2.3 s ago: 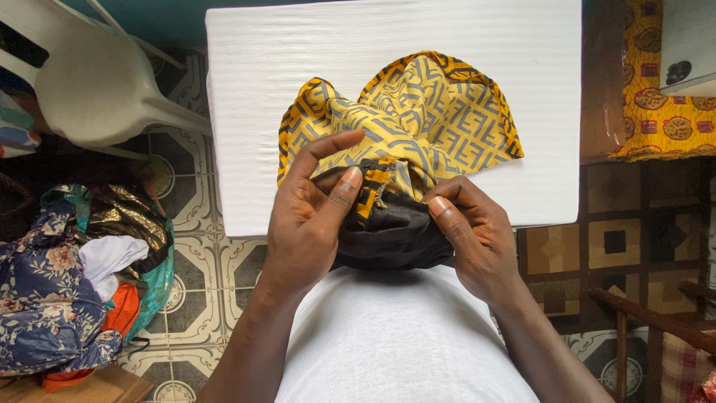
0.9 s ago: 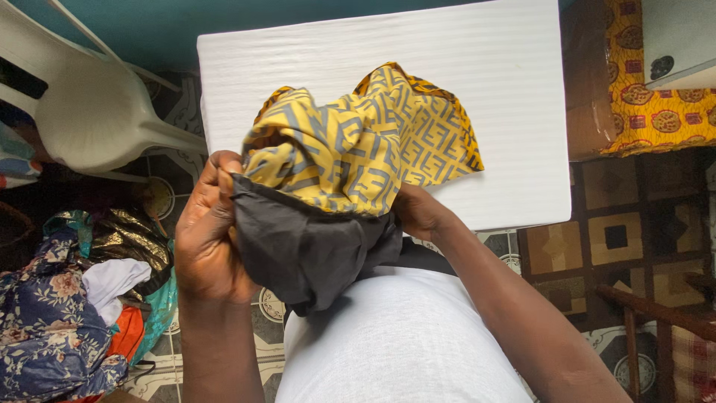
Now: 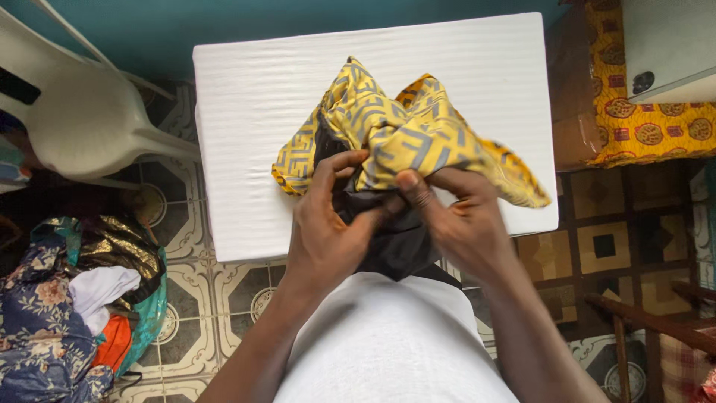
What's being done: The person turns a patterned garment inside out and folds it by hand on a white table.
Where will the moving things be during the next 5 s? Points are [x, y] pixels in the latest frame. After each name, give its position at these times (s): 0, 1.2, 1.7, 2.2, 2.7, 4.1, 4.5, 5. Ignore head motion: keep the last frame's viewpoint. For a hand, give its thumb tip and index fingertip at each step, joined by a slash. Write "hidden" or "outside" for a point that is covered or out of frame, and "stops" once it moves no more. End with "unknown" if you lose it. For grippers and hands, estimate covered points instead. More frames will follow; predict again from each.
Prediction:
yellow and black patterned dress with dark lining: [392, 157] [407, 153] [360, 214] [368, 205] [398, 169] [462, 172] [403, 159] [299, 138]
left hand: [383, 211]/[363, 154] [326, 190]/[350, 161] [298, 155]/[335, 157] [300, 154]/[262, 142] [337, 202]/[263, 135] [403, 227]/[359, 184] [301, 126]/[306, 98] [170, 101]/[216, 65]
right hand: [407, 179]/[395, 183] [483, 134]/[467, 146] [388, 189]/[383, 189] [480, 140]/[446, 149] [500, 148]/[459, 134] [486, 191]/[470, 183] [483, 186]/[458, 169] [448, 192]/[428, 172]

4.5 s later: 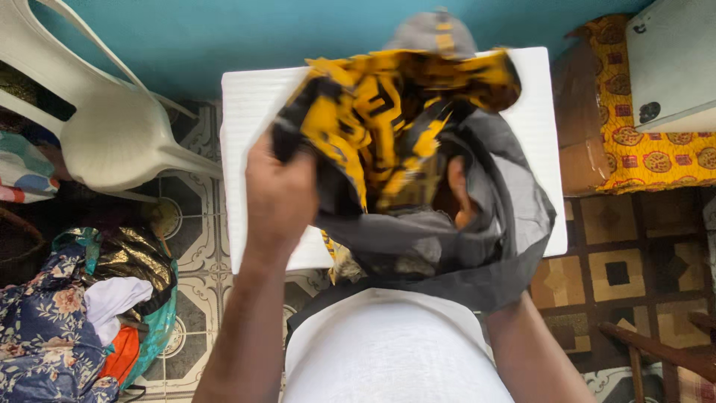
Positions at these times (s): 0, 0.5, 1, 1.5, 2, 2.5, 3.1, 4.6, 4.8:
yellow and black patterned dress with dark lining: [408, 174] [314, 151] [277, 123] [326, 177] [350, 164] [377, 200] [392, 210] [375, 207] [386, 207]
left hand: [316, 141]/[322, 116] [205, 117]/[246, 87] [172, 120]/[213, 85] [237, 142]/[277, 128] [261, 133]/[227, 99] [309, 171]/[297, 159] [322, 224]/[308, 227] [294, 212]/[282, 184] [293, 214]/[296, 191]
right hand: [486, 201]/[462, 186] [451, 206]/[432, 187] [430, 214]/[436, 203] [373, 121]/[384, 89] [465, 98]/[477, 98] [482, 178]/[483, 152] [483, 232]/[490, 229] [467, 220]/[464, 187] [472, 223]/[473, 187]

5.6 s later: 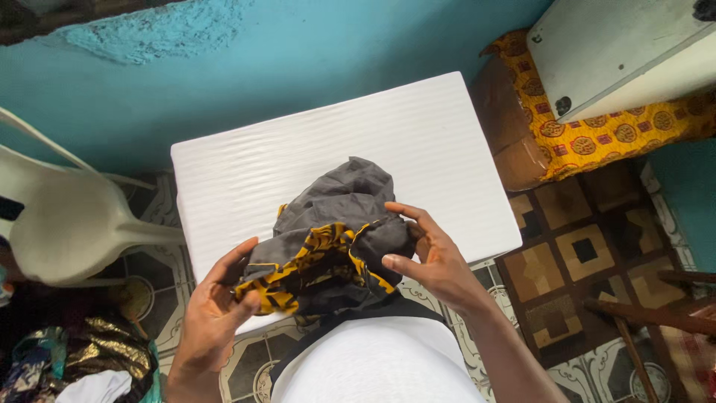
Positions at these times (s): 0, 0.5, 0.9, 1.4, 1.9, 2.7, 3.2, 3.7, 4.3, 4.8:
yellow and black patterned dress with dark lining: [327, 244] [340, 242] [341, 240] [360, 310] [332, 188] [330, 197] [331, 211] [332, 203] [342, 206] [342, 201]
left hand: [262, 292]/[258, 246] [252, 261]/[243, 243] [244, 258]/[247, 258] [231, 377]/[222, 355] [250, 154]/[203, 148] [280, 254]/[286, 253] [266, 275]/[248, 278] [244, 281]/[243, 285] [259, 280]/[258, 278] [267, 253]/[253, 252]
right hand: [389, 260]/[389, 211] [416, 230]/[427, 210] [429, 234]/[424, 221] [523, 316]/[512, 291] [394, 112]/[423, 82] [405, 203]/[407, 204] [388, 241]/[407, 213] [453, 234]/[461, 235] [483, 236]/[489, 250] [410, 208]/[434, 186]

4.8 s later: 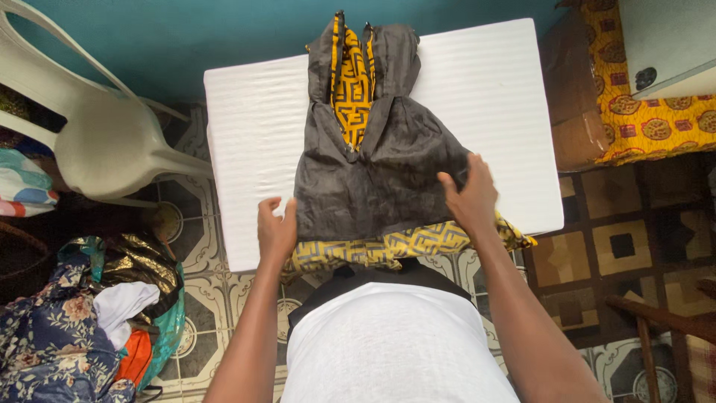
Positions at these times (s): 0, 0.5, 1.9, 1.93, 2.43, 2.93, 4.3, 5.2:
yellow and black patterned dress with dark lining: [375, 162] [389, 177] [391, 197] [387, 197] [386, 200] [386, 198] [373, 29] [378, 130]
left hand: [293, 206]/[279, 203] [321, 234]/[309, 240] [369, 206]/[369, 175] [366, 212]/[362, 174] [353, 208]/[344, 176] [361, 211]/[345, 174] [153, 57]/[110, 29] [336, 227]/[313, 195]
right hand: [445, 180]/[475, 158] [467, 231]/[473, 225] [395, 194]/[399, 177] [396, 193]/[403, 173] [404, 206]/[434, 168] [402, 206]/[436, 170] [568, 6]/outside [409, 194]/[399, 170]

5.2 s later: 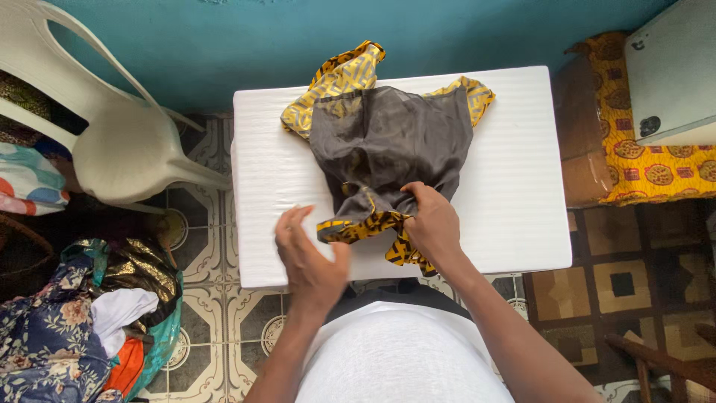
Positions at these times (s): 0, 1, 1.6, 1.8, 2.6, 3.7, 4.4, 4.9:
yellow and black patterned dress with dark lining: [386, 151] [384, 174] [376, 191] [376, 195] [400, 199] [402, 218] [372, 236] [357, 226]
left hand: [340, 243]/[321, 210] [353, 218]/[350, 203] [352, 220]/[363, 193] [369, 232]/[378, 207] [406, 243]/[401, 211] [390, 219]/[392, 196] [355, 211]/[380, 220] [340, 165]/[377, 177]
right hand: [412, 215]/[404, 191] [396, 234]/[400, 216] [403, 223]/[390, 190] [413, 221]/[407, 207] [437, 219]/[436, 202] [419, 236]/[417, 214] [400, 197]/[413, 132] [401, 198]/[393, 160]

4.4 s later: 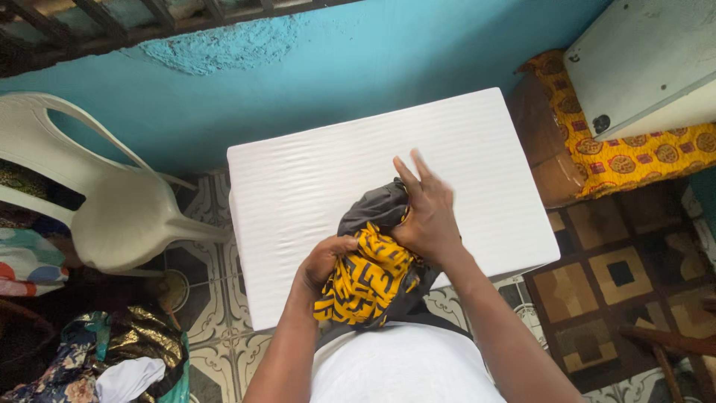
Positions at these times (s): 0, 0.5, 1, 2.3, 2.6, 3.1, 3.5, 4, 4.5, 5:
yellow and black patterned dress with dark lining: [375, 263] [359, 256] [335, 222] [392, 228] [392, 254] [438, 232] [421, 240] [417, 240] [412, 224] [400, 220]
left hand: [356, 243]/[380, 247] [335, 202]/[371, 208] [283, 175]/[327, 160] [329, 236]/[341, 222] [366, 199]/[392, 188] [412, 244]/[351, 208] [364, 248]/[372, 245] [379, 228]/[397, 227] [344, 238]/[349, 230] [352, 237]/[326, 229]
right hand: [395, 223]/[397, 164] [396, 224]/[382, 191] [370, 304]/[378, 267] [569, 165]/[553, 155] [421, 258]/[425, 212] [463, 200]/[434, 192] [498, 189]/[471, 187] [484, 198]/[477, 198] [492, 211]/[482, 201] [509, 187]/[513, 183]

